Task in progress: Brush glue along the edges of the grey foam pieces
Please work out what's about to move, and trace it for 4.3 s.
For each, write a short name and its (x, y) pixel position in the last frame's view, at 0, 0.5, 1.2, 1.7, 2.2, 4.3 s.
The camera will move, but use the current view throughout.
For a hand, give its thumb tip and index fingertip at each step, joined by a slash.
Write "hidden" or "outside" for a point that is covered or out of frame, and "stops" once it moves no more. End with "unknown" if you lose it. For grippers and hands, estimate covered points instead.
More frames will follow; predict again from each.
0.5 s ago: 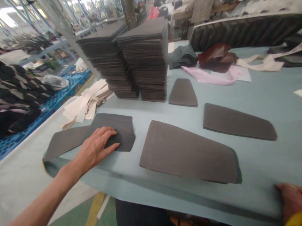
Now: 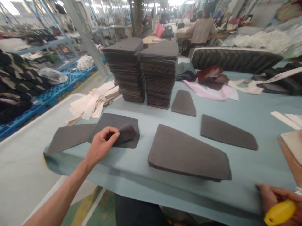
yellow-handled glue brush: hidden hidden (99, 105) (120, 52) (197, 93) (266, 172)
thin dark grey tapered sheet: (117, 131) (110, 130) (105, 127) (114, 115) (142, 128) (192, 149)
left hand: (120, 132)/(117, 134) (100, 131)/(103, 132) (88, 135)/(99, 133) (104, 129)/(119, 131) (114, 132)/(122, 136) (166, 135)/(153, 137)

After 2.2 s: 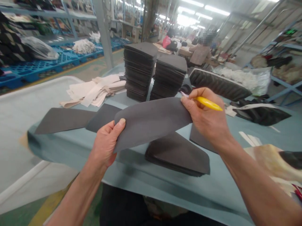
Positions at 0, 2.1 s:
yellow-handled glue brush: (203, 101) (235, 168)
thin dark grey tapered sheet: (152, 121) (186, 147)
left hand: (130, 119)/(128, 126) (167, 132)/(155, 133)
right hand: (181, 99)/(189, 101) (216, 150)/(226, 157)

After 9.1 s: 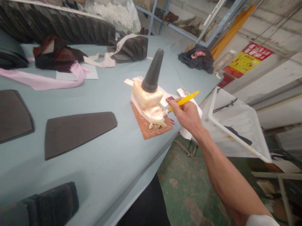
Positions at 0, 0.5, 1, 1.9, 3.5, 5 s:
yellow-handled glue brush: (182, 102) (183, 99) (148, 100) (66, 104) (72, 107) (119, 102)

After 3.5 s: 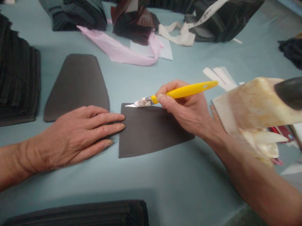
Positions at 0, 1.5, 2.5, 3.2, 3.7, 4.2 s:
yellow-handled glue brush: (174, 94) (263, 111) (155, 92) (208, 102) (252, 114) (178, 168)
left hand: (106, 139)/(129, 128) (101, 133)/(122, 125) (108, 141)/(128, 129) (105, 137)/(125, 127) (103, 134)/(125, 126) (107, 136)/(126, 127)
right hand: (152, 97)/(158, 100) (225, 107)/(221, 112) (130, 93)/(136, 100) (182, 102)/(185, 106) (217, 112)/(216, 117) (137, 165)/(148, 168)

